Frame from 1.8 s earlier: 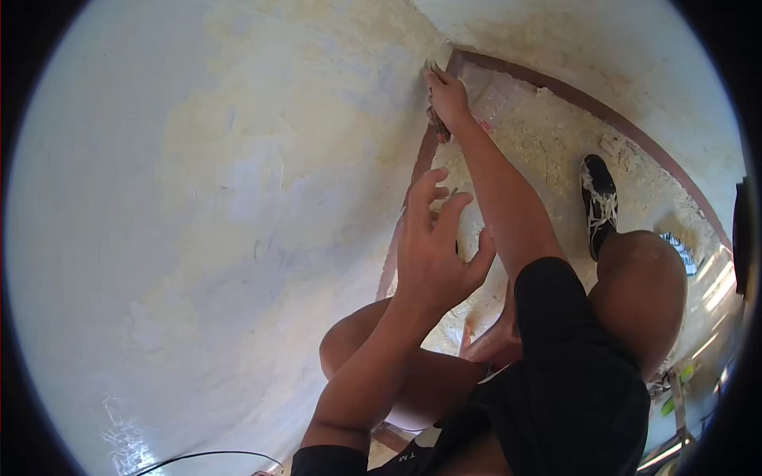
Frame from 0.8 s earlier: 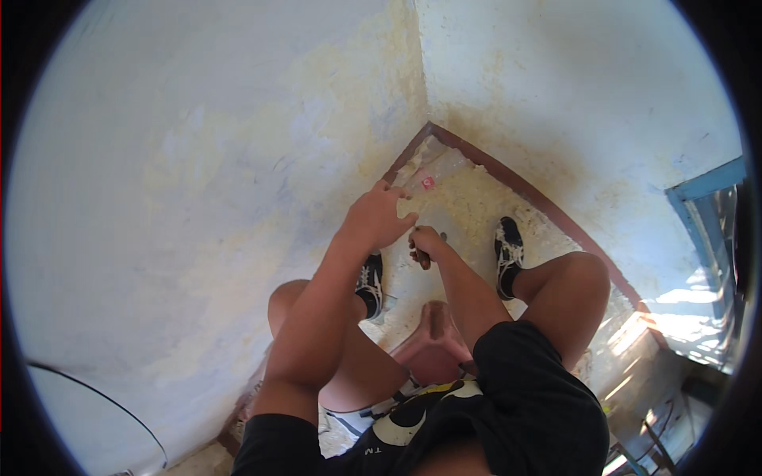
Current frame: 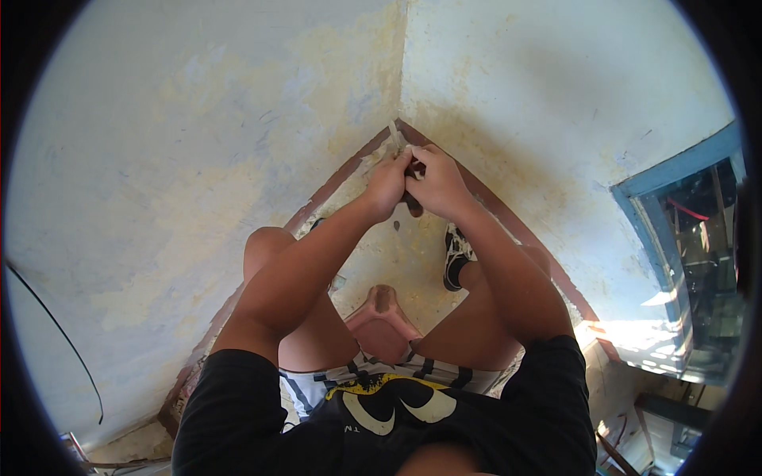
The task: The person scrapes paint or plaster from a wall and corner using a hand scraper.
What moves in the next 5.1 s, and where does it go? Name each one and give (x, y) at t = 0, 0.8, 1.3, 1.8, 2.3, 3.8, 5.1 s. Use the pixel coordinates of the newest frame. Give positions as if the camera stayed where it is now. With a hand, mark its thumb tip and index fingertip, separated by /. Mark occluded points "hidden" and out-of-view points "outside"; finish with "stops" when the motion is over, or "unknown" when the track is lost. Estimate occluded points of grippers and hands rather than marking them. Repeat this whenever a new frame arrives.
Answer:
metal hand scraper with worn handle: (408, 173) (396, 135) (439, 149) (436, 137) (413, 135) (397, 134) (407, 119)
left hand: (407, 143)/(424, 161) (389, 121)/(402, 133) (412, 166)/(401, 161) (381, 206)/(380, 172) (368, 221)/(368, 197) (357, 222)/(351, 200) (345, 229)/(345, 201)
right hand: (407, 170)/(412, 149) (398, 152)/(401, 129) (428, 149)/(428, 136) (427, 138)/(432, 146) (407, 136)/(411, 136) (396, 126)/(397, 120) (401, 121)/(404, 113)

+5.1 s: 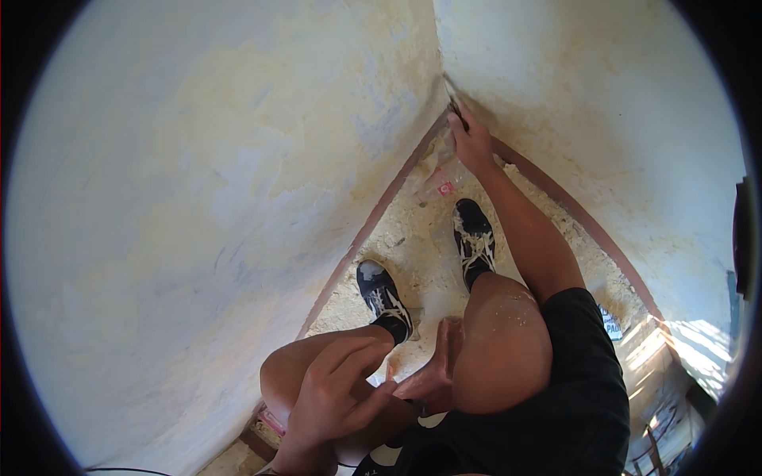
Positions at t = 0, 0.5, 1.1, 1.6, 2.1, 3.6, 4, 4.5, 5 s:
metal hand scraper with worn handle: (457, 112) (492, 149) (447, 135) (382, 59) (373, 56) (386, 31) (389, 15) (393, 17) (390, 10)
left hand: (390, 385)/(385, 347) (389, 368)/(384, 349) (435, 245)/(425, 215) (386, 104)/(381, 68) (373, 104)/(372, 64) (393, 69)/(383, 48) (401, 57)/(389, 38) (406, 54)/(396, 36) (406, 52)/(394, 36)
right hand: (450, 118)/(452, 102) (487, 166)/(476, 140) (430, 86)/(418, 81) (382, 15)/(374, 14) (378, 13)/(364, 19) outside/(374, 8) outside outside outside

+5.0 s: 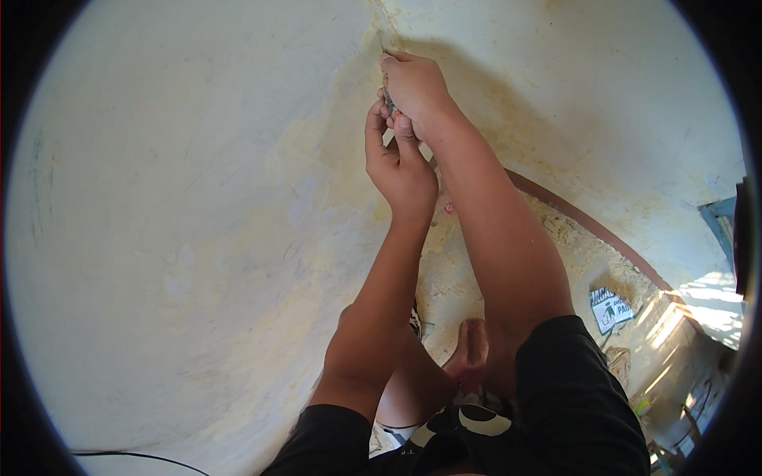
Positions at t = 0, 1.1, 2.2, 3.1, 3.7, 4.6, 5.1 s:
metal hand scraper with worn handle: (387, 83) (379, 72) (375, 48) (390, 99) (395, 90) (399, 85) (403, 93)
left hand: (399, 114)/(392, 101) (396, 102)/(383, 90) (395, 78)/(387, 68) (404, 129)/(395, 115) (404, 115)/(396, 104) (411, 111)/(401, 102) (415, 119)/(403, 109)
right hand: (380, 59)/(375, 62) (374, 45)/(369, 57) (368, 23)/(365, 28) (384, 69)/(380, 84) (392, 65)/(383, 74) (394, 64)/(389, 75) (397, 70)/(390, 76)

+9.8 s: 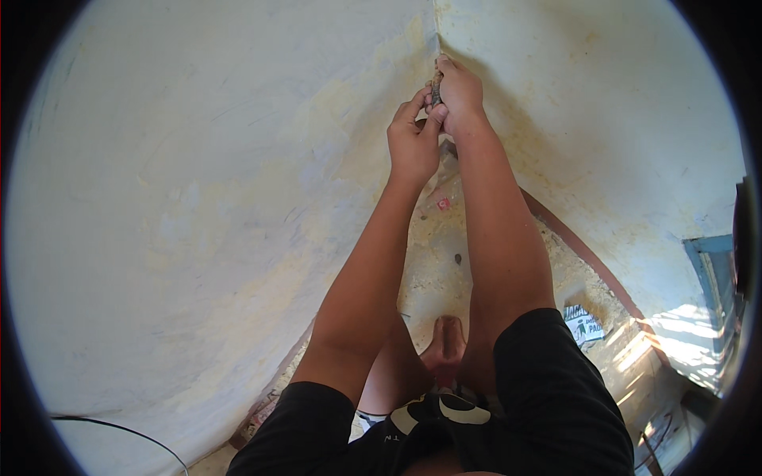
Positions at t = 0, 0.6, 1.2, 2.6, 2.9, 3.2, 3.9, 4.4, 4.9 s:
metal hand scraper with worn handle: (437, 79) (426, 78) (426, 105) (425, 106) (423, 103) (425, 99) (426, 95) (432, 95) (426, 118)
left hand: (441, 108)/(429, 90) (422, 103)/(414, 89) (428, 132)/(415, 121) (430, 129)/(417, 117) (429, 127)/(417, 116) (431, 124)/(418, 114) (432, 120)/(423, 108) (439, 122)/(426, 111) (431, 143)/(418, 131)
right hand: (441, 57)/(430, 64) (436, 62)/(422, 66) (429, 85)/(422, 84) (426, 83)/(419, 86) (426, 80)/(417, 82) (427, 76)/(420, 77) (430, 76)/(421, 80) (435, 73)/(426, 80) (428, 98)/(419, 103)

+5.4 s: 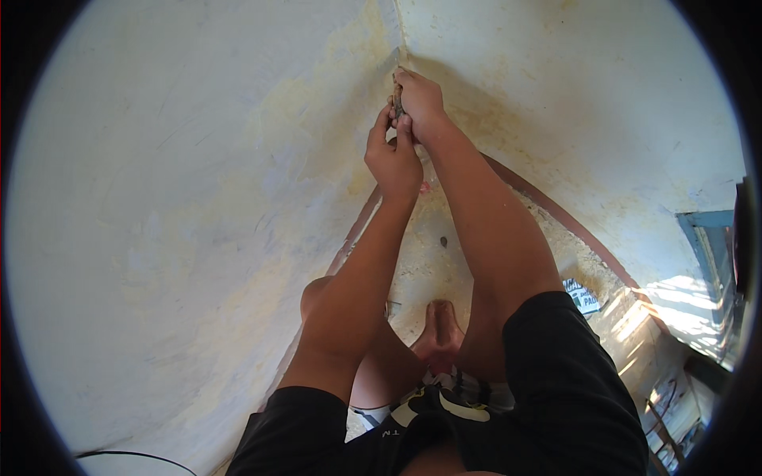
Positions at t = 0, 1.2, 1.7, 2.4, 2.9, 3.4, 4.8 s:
metal hand scraper with worn handle: (396, 90) (410, 90) (406, 86) (392, 110) (394, 107) (393, 104) (406, 96)
left hand: (404, 118)/(389, 109) (414, 112)/(402, 101) (410, 111)/(399, 99) (396, 133)/(384, 121) (400, 132)/(386, 120) (401, 130)/(384, 117) (412, 121)/(402, 109)
right hand: (396, 72)/(387, 80) (409, 67)/(401, 71) (405, 64)/(398, 66) (390, 86)/(384, 88) (394, 82)/(387, 95) (394, 82)/(385, 89) (404, 75)/(397, 83)

